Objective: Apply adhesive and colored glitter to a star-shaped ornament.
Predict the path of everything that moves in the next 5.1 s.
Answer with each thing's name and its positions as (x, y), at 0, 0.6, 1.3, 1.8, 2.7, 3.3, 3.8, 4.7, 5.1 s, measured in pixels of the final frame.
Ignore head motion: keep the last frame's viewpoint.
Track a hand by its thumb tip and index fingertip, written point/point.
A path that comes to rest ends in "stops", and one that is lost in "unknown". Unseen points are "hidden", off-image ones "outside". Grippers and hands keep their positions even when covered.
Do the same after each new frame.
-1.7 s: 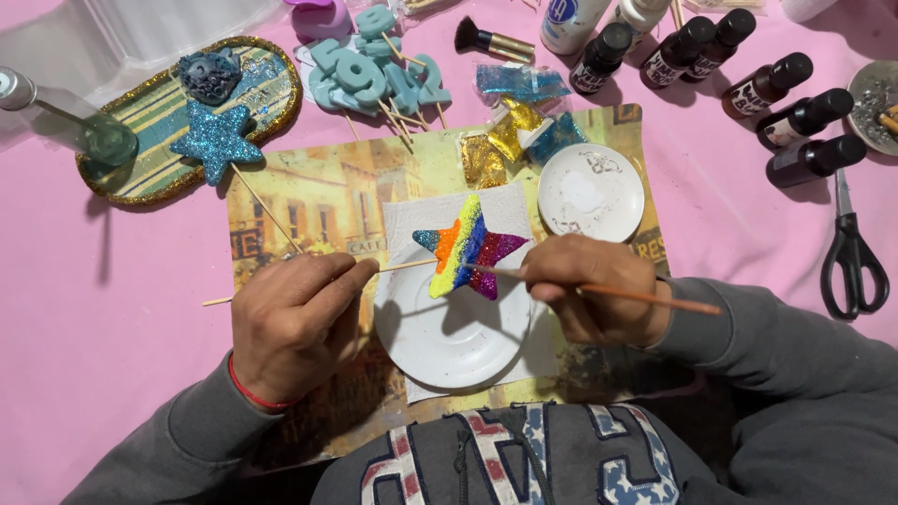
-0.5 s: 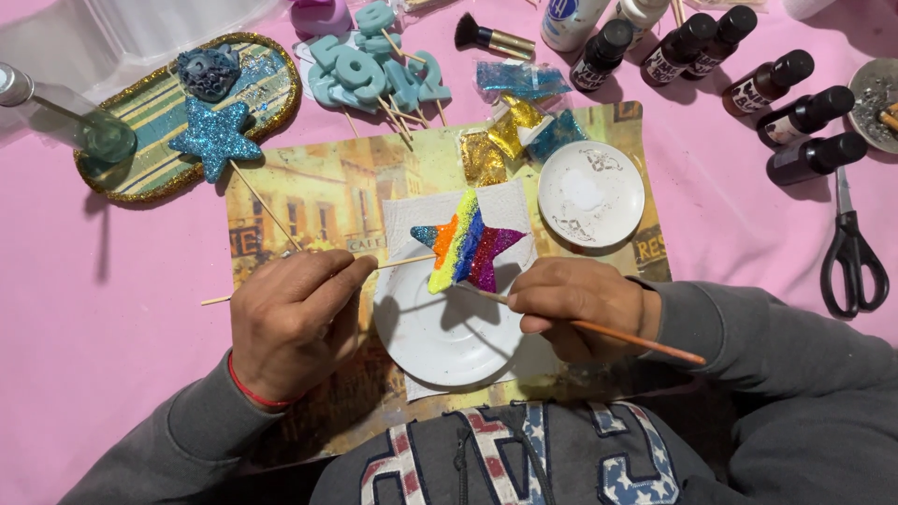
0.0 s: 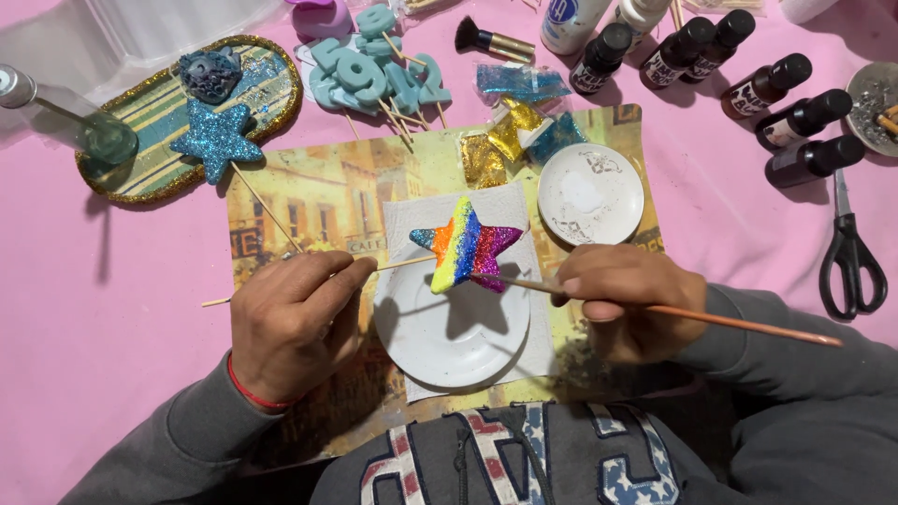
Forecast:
multicolored glitter star on a stick: (464, 247) (467, 236) (470, 223) (473, 215) (470, 221) (468, 217) (468, 216) (466, 215) (472, 220)
thin paintbrush with an orange handle: (657, 307) (611, 398) (573, 358) (570, 329) (570, 320) (585, 333) (590, 338) (598, 338) (626, 353)
left hand: (355, 281)/(364, 263) (364, 293)/(371, 269) (387, 301)/(391, 291) (399, 309)/(405, 296) (396, 308)/(402, 295) (393, 307)/(400, 294) (392, 306)/(399, 293) (389, 306)/(398, 293) (400, 319)/(407, 306)
right hand: (585, 304)/(581, 285) (583, 412)/(588, 384) (542, 348)/(540, 337) (539, 320)/(537, 310) (545, 321)/(538, 311) (554, 337)/(550, 313) (556, 338)/(559, 314) (563, 325)/(569, 312) (589, 362)/(594, 330)

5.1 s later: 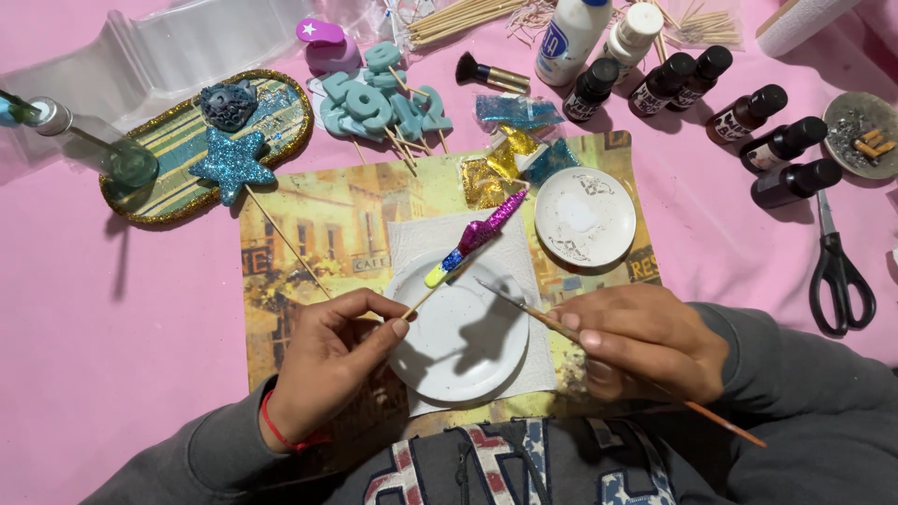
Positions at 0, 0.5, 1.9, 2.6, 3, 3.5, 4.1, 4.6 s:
thin paintbrush with an orange handle: (622, 362) (618, 340) (609, 333) (609, 339) (617, 338) (648, 341) (615, 312) (622, 310)
right hand: (587, 372)/(591, 340) (575, 333)/(576, 308) (569, 324)/(565, 303) (569, 323)/(564, 312) (578, 317)/(567, 303) (605, 325)/(599, 311) (573, 300)/(568, 285) (577, 298)/(569, 284)

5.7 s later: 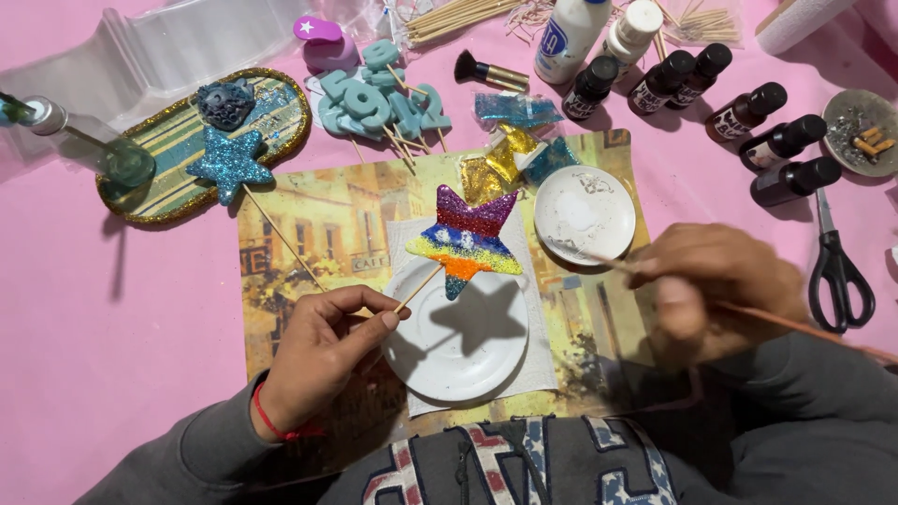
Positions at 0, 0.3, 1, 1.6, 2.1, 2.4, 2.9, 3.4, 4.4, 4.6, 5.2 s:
thin paintbrush with an orange handle: (723, 303) (694, 204) (722, 152) (711, 283) (640, 293) (654, 299) (654, 292) (641, 291) (649, 295) (654, 293) (676, 290)
right hand: (654, 295)/(655, 267) (652, 189)/(643, 204) (712, 126)/(685, 158) (639, 280)/(634, 253) (591, 286)/(579, 272) (596, 290)/(586, 279) (599, 288)/(585, 278) (589, 285)/(572, 276) (593, 291)/(579, 278) (597, 288)/(585, 281) (607, 281)/(598, 280)

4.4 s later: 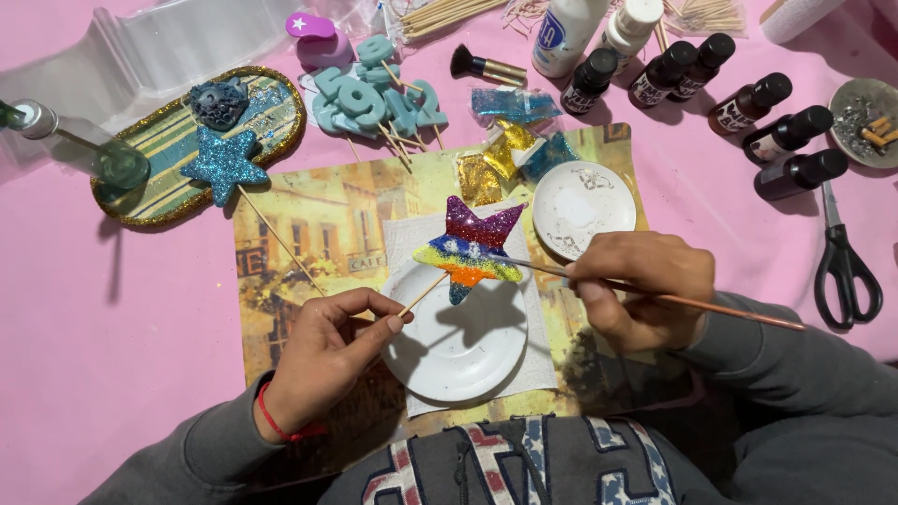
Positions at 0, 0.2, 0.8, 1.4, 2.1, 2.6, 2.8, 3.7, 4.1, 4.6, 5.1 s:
multicolored glitter star on a stick: (470, 250) (470, 250) (469, 249) (468, 249) (471, 250) (474, 268) (470, 271) (470, 271) (470, 271) (468, 271) (462, 278)
thin paintbrush with an orange handle: (648, 293) (653, 292) (675, 288) (669, 277) (711, 293) (683, 332) (682, 331) (681, 317) (677, 315) (685, 304) (687, 333)
right hand: (592, 290)/(577, 276) (595, 287)/(583, 280) (605, 279)/(596, 278) (608, 273)/(593, 267) (648, 286)/(632, 276) (635, 333)/(629, 311) (631, 327)/(624, 310) (633, 318)/(621, 304) (630, 317)/(616, 300) (639, 314)/(621, 294) (641, 330)/(648, 318)

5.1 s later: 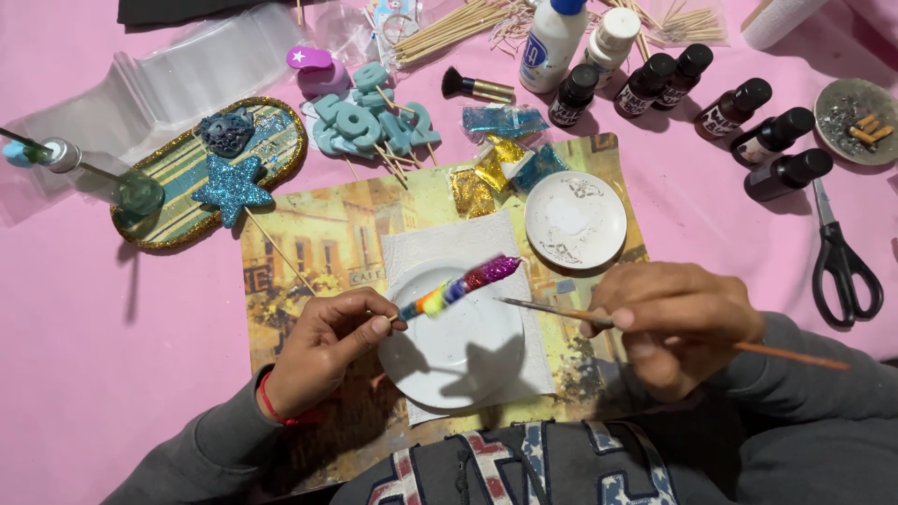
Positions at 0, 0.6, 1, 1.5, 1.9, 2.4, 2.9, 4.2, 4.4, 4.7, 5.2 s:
multicolored glitter star on a stick: (459, 288) (461, 288) (462, 288) (462, 288) (463, 288) (455, 266) (441, 232) (462, 233) (416, 200) (471, 210) (519, 293)
thin paintbrush with an orange handle: (672, 332) (620, 348) (623, 350) (618, 354) (622, 356) (759, 315) (652, 213) (655, 201) stops
small dark glitter bottle with a black cap: (682, 77) (682, 77) (682, 77) (682, 77) (682, 77) (682, 77) (682, 77) (679, 69) (737, 42) (552, 365) (489, 426)
left hand: (388, 325)/(403, 324) (389, 324)/(404, 322) (390, 323)/(404, 324) (391, 324)/(403, 323) (392, 324)/(404, 323) (384, 312)/(398, 309) (379, 281)/(396, 284) (368, 302)/(377, 285) (354, 296)/(361, 285) (416, 337)/(427, 314) (479, 441)/(489, 388)
right hand: (628, 332)/(632, 318) (591, 368)/(581, 331) (589, 367)/(582, 332) (576, 369)/(575, 335) (579, 358)/(576, 337) (696, 302)/(722, 278) (627, 213)/(622, 210) (690, 67)/(693, 42) (752, 41)/(768, 2) (561, 383)/(536, 334) (511, 453)/(476, 391)

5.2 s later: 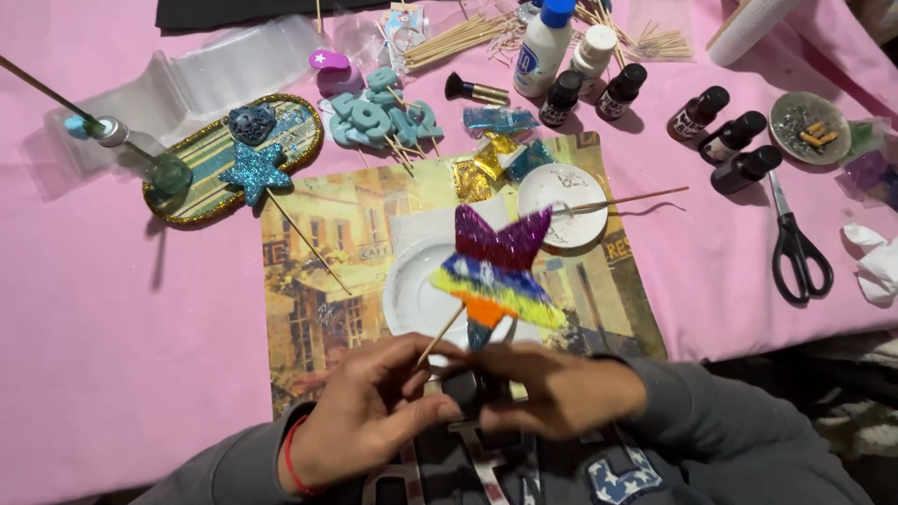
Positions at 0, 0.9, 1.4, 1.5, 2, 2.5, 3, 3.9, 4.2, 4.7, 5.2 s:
multicolored glitter star on a stick: (495, 274) (575, 236) (581, 305) (557, 325) (541, 251) (554, 217) (398, 185) (428, 205) (425, 210) (410, 209) (442, 222)
small dark glitter bottle with a black cap: (466, 391) (497, 327) (485, 308) (478, 302) (488, 298) (499, 289) (500, 282) (471, 328) (481, 335) (479, 357) (485, 364)
left hand: (457, 411)/(467, 361) (504, 308)/(470, 302) (499, 293)/(458, 290) (490, 293)/(449, 292) (489, 274)/(453, 278) (482, 269)/(463, 262) (489, 348)/(442, 262) (483, 346)/(458, 321) (483, 354)/(474, 313) (482, 381)/(482, 322) (484, 397)/(487, 341)
right hand: (487, 425)/(456, 371) (466, 363)/(466, 336) (491, 290)/(499, 302) (490, 289)/(489, 300) (471, 330)/(473, 317) (460, 334)/(478, 335) (475, 310)/(456, 268) (442, 300)/(491, 315) (456, 314)/(490, 319) (505, 363)/(454, 322) (480, 369)/(475, 333)

